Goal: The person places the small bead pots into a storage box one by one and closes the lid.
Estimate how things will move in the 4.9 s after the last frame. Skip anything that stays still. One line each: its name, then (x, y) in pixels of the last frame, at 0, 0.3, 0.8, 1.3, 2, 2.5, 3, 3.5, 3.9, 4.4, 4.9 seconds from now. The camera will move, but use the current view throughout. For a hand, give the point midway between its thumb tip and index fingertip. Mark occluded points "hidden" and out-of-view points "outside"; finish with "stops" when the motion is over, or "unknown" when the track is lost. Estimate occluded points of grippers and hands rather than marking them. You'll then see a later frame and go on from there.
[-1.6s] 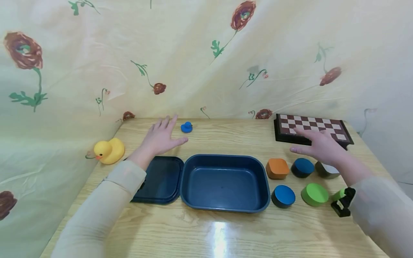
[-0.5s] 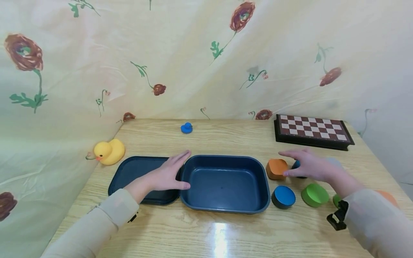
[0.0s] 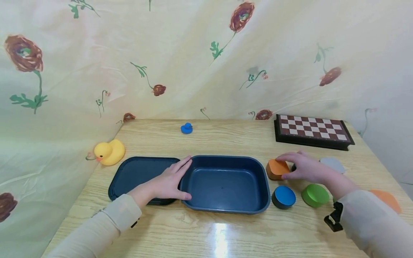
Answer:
orange square bead pot: (277, 169) (277, 169) (277, 157) (248, 151) (218, 163) (208, 174) (202, 173) stops
right hand: (285, 168) (284, 169) (281, 157) (254, 151) (224, 163) (213, 175) (207, 174) (205, 174) (206, 174) (219, 166) (257, 160)

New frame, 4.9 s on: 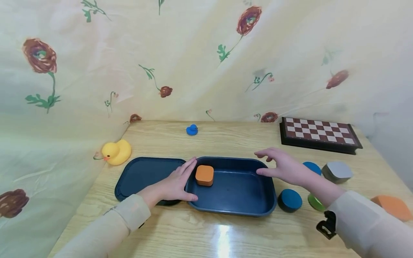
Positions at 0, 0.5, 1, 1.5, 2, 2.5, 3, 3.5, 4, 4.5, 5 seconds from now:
blue round bead pot: (290, 201) (290, 201) (290, 201) (290, 201) (286, 178) (264, 167) (238, 172) (226, 176) (223, 176) stops
right hand: (262, 162) (283, 183) (291, 202) (292, 201) (290, 178) (267, 167) (241, 171) (229, 175) (227, 175) (226, 176) (234, 173)

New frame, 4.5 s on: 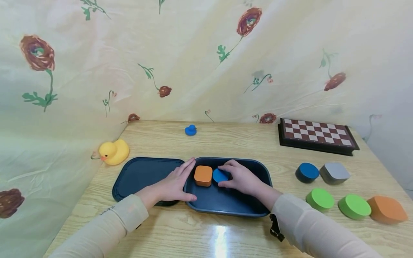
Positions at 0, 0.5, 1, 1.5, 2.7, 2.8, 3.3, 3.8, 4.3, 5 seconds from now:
blue round bead pot: (307, 173) (307, 173) (307, 173) (307, 173) (307, 173) (307, 173) (307, 173) (307, 173) (298, 166) (274, 159)
right hand: (225, 176) (232, 173) (253, 165) (285, 158) (314, 167) (313, 168) (308, 169) (308, 172) (300, 165) (277, 158)

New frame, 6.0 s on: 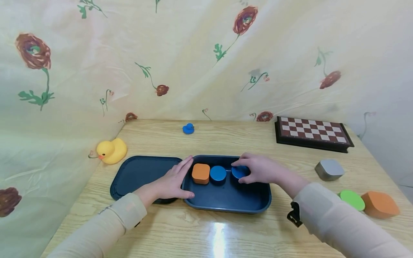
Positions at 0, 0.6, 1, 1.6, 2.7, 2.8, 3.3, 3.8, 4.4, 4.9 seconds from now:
right hand: (242, 174) (239, 177) (238, 176) (240, 174) (274, 163) (278, 162) (298, 167) (317, 182) (325, 197) (321, 197)

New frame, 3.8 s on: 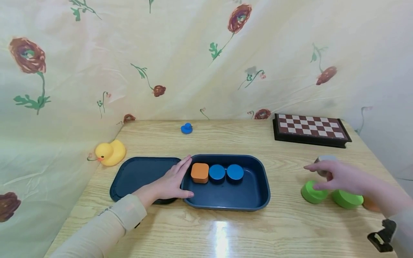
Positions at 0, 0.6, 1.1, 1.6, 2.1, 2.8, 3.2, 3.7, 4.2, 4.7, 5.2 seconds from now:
green round bead pot: (314, 192) (314, 192) (313, 191) (308, 184) (295, 172) (271, 162) (256, 165) (252, 169) (250, 170) (249, 173) (249, 174)
right hand: (316, 178) (323, 192) (319, 193) (314, 183) (299, 171) (273, 162) (259, 165) (255, 170) (254, 171) (255, 175) (255, 176)

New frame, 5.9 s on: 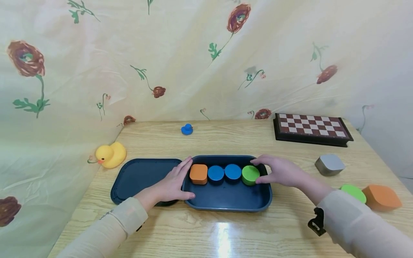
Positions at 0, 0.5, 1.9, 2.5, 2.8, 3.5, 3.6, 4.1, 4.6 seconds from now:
green round bead pot: (354, 193) hidden (349, 196) (348, 196) (340, 191) (311, 174) (304, 172) (267, 165) (240, 167)
right hand: (260, 172) (275, 168) (352, 195) (353, 196) (345, 192) (317, 174) (309, 171) (270, 165) (244, 167)

